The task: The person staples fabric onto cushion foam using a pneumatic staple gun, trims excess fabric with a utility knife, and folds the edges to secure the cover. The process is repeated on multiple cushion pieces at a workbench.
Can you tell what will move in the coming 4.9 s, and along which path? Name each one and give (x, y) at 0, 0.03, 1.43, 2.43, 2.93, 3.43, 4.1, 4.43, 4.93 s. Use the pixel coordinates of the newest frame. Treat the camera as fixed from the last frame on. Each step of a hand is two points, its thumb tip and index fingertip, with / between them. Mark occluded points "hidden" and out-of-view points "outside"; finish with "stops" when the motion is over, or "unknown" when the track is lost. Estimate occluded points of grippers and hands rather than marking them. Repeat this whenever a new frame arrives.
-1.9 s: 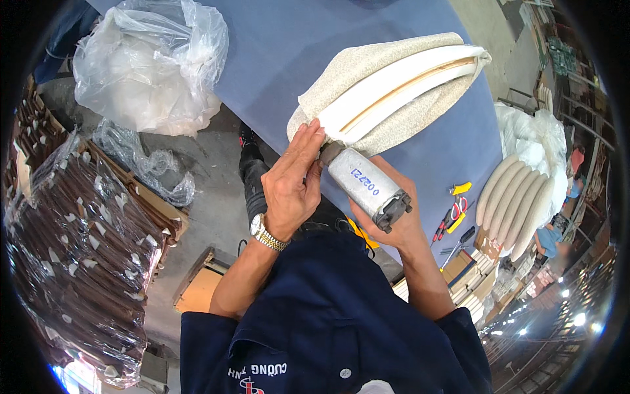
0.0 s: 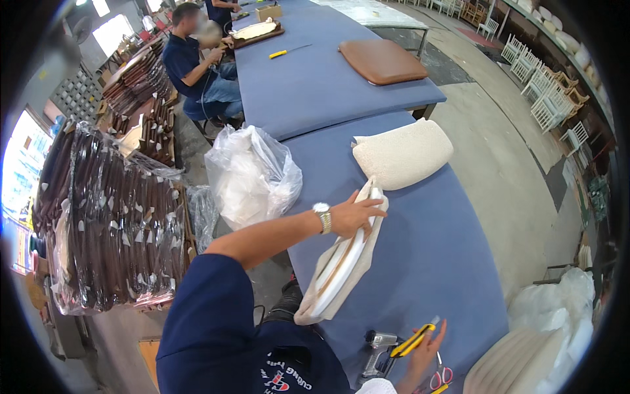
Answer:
beige fabric-covered foam cushion: (343, 258) (345, 257) (372, 242) (374, 243) (373, 247) (372, 255) (353, 253) (328, 241) (326, 229)
yellow utility knife: (413, 340) (412, 338) (413, 212) (405, 222) (402, 237) (415, 284) (418, 261) stops
left hand: (351, 228)/(367, 241) (352, 230)/(368, 242) (382, 198)/(384, 194) (384, 202)/(385, 195) (384, 201)/(385, 197) (384, 242)/(384, 242) (373, 225)/(378, 226) (336, 217)/(327, 188) (313, 210)/(313, 216)
right hand: (436, 332)/(433, 326) (434, 329)/(432, 323) (402, 200)/(407, 189) (399, 206)/(403, 195) (398, 218)/(402, 206) (414, 287)/(424, 278) (413, 260)/(415, 253) (397, 251)/(403, 248) (378, 303)/(378, 304)

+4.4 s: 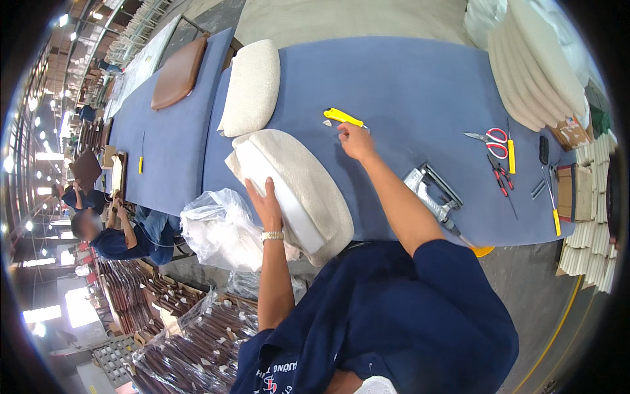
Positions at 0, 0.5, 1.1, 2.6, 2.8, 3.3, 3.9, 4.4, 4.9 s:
beige fabric-covered foam cushion: (293, 195) (290, 190) (325, 185) (338, 204) (337, 198) (348, 175) (357, 176) (358, 180) (358, 184)
left hand: (271, 179)/(247, 175) (264, 195)/(274, 197) (293, 193)/(299, 188) (380, 200)/(406, 157) (379, 192)/(405, 157) (374, 194)/(399, 174) (375, 197)/(404, 167) (370, 184)/(399, 163) (375, 182)/(395, 163)
right hand: (340, 133)/(341, 126) (380, 174)/(383, 175) (448, 230)/(454, 210) (399, 187)/(403, 190) (398, 186)/(401, 190) (412, 178)/(417, 176) (399, 178)/(414, 174) (392, 170)/(417, 167) (418, 209)/(435, 178)

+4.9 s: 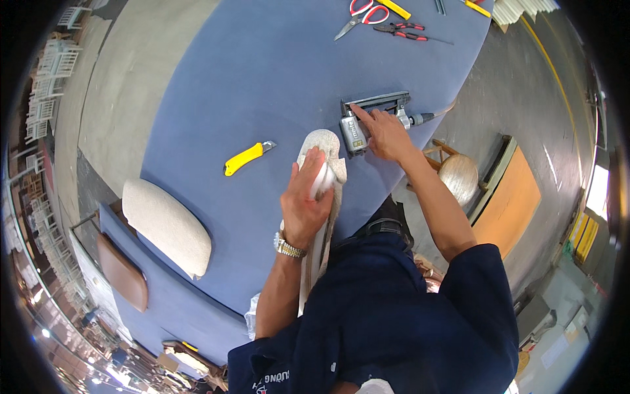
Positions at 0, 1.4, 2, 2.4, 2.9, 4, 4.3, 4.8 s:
beige fabric-covered foam cushion: (320, 207) (313, 203) (312, 202) (320, 224) (324, 218) (346, 207) (344, 207) (334, 184)
silver pneumatic staple gun: (372, 120) (368, 171) (371, 172) (402, 141) (403, 104) stops
left hand: (326, 184)/(321, 152) (327, 184)/(322, 147) (336, 185)/(312, 134) (334, 183)/(314, 139) (336, 191)/(308, 154) (328, 240)/(316, 237) (313, 238)/(301, 235) (330, 230)/(292, 216)
right hand: (374, 141)/(356, 104) (367, 193)/(355, 153) (369, 190)/(356, 153) (398, 161)/(388, 122) (368, 129)/(361, 108) (375, 165)/(389, 151) (385, 174)/(388, 174) (366, 139)/(361, 136)

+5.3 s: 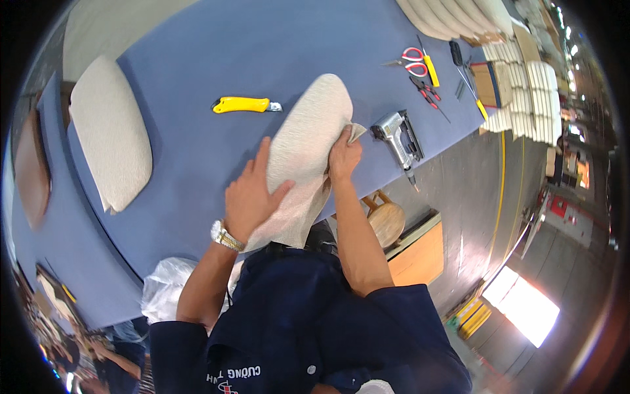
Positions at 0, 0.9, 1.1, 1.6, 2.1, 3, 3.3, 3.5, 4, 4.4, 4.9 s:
beige fabric-covered foam cushion: (300, 165) (305, 192) (310, 194) (305, 195) (305, 195) (298, 211) (319, 233) (322, 239) (331, 244) (328, 246) (328, 255)
left hand: (287, 185)/(263, 141) (322, 192)/(330, 170) (321, 193)/(329, 166) (320, 193)/(327, 162) (326, 193)/(334, 158) (291, 154)/(285, 155) (345, 184)/(341, 180) (354, 212)/(346, 187) (358, 223)/(353, 190) (357, 210)/(349, 187) (360, 205)/(353, 187)
right hand: (348, 125)/(343, 132) (328, 216)/(325, 222) (332, 213)/(327, 220) (323, 207)/(311, 211) (324, 205)/(312, 207) (343, 218)/(332, 222) (351, 211)/(337, 219) (355, 217)/(341, 223) (357, 221)/(346, 230) (347, 228)/(352, 225) (349, 230)/(361, 232)

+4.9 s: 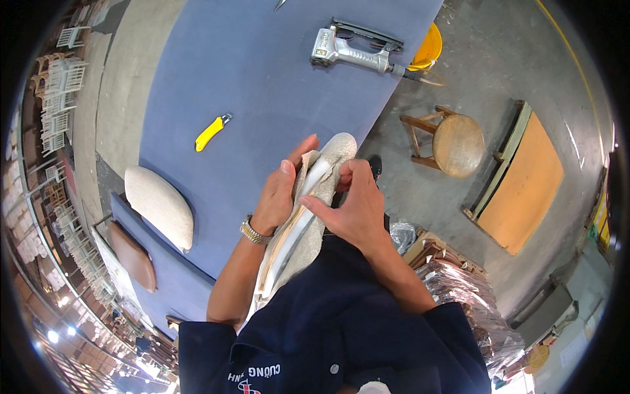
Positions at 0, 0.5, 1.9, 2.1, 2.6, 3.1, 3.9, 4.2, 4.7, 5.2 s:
beige fabric-covered foam cushion: (298, 225) (311, 225) (320, 215) (290, 199) (223, 206) (265, 217) (298, 206) (298, 203) (245, 211) (230, 208)
yellow utility knife: (212, 132) (212, 132) (212, 132) (212, 132) (212, 132) (212, 129) (359, 85) (322, 63) (188, 205) (235, 268)
left hand: (284, 160)/(310, 138) (333, 188)/(324, 144) (331, 210)/(324, 161) (295, 218)/(261, 169) (218, 201)/(177, 218) (246, 227)/(249, 269) (265, 273)/(246, 268) (267, 271)/(254, 267) (269, 252)/(273, 256) (258, 255)/(265, 259)
right hand: (324, 186)/(341, 181) (360, 186)/(351, 185) (346, 189)/(350, 192) (311, 170)/(320, 170) (229, 106)/(221, 99) (224, 125)/(215, 119) (350, 74)/(339, 76) (316, 45)/(307, 50) (179, 177)/(166, 149) (248, 254)/(235, 238)

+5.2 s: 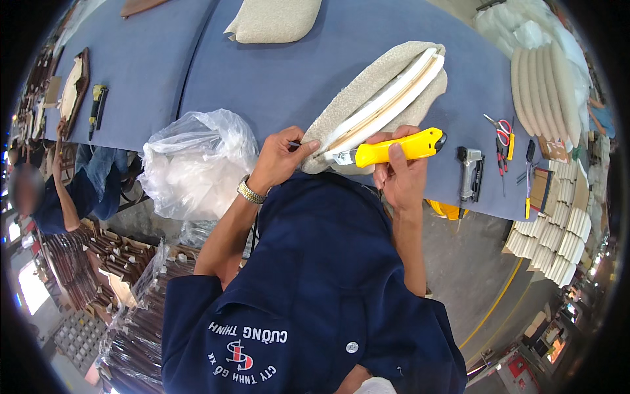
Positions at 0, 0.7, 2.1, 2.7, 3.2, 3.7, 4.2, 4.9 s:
beige fabric-covered foam cushion: (378, 108) (379, 112) (384, 113) (383, 112) (385, 114) (386, 116) (385, 116) (390, 118)
yellow utility knife: (394, 150) (368, 144) (373, 159) (381, 158) (376, 160) (376, 161) (375, 159) (423, 159)
left hand: (318, 144)/(306, 151) (323, 143)/(312, 149) (322, 158)/(311, 167) (320, 152)/(307, 165) (322, 153)/(309, 165) (323, 155)/(308, 167) (321, 156)/(309, 168) (337, 159)/(327, 150)
right hand: (382, 152)/(389, 132) (352, 151)/(361, 139) (349, 167)/(365, 154) (362, 163)/(374, 150) (357, 165)/(367, 153) (356, 166)/(366, 154) (355, 166)/(366, 153) (407, 154)/(402, 147)

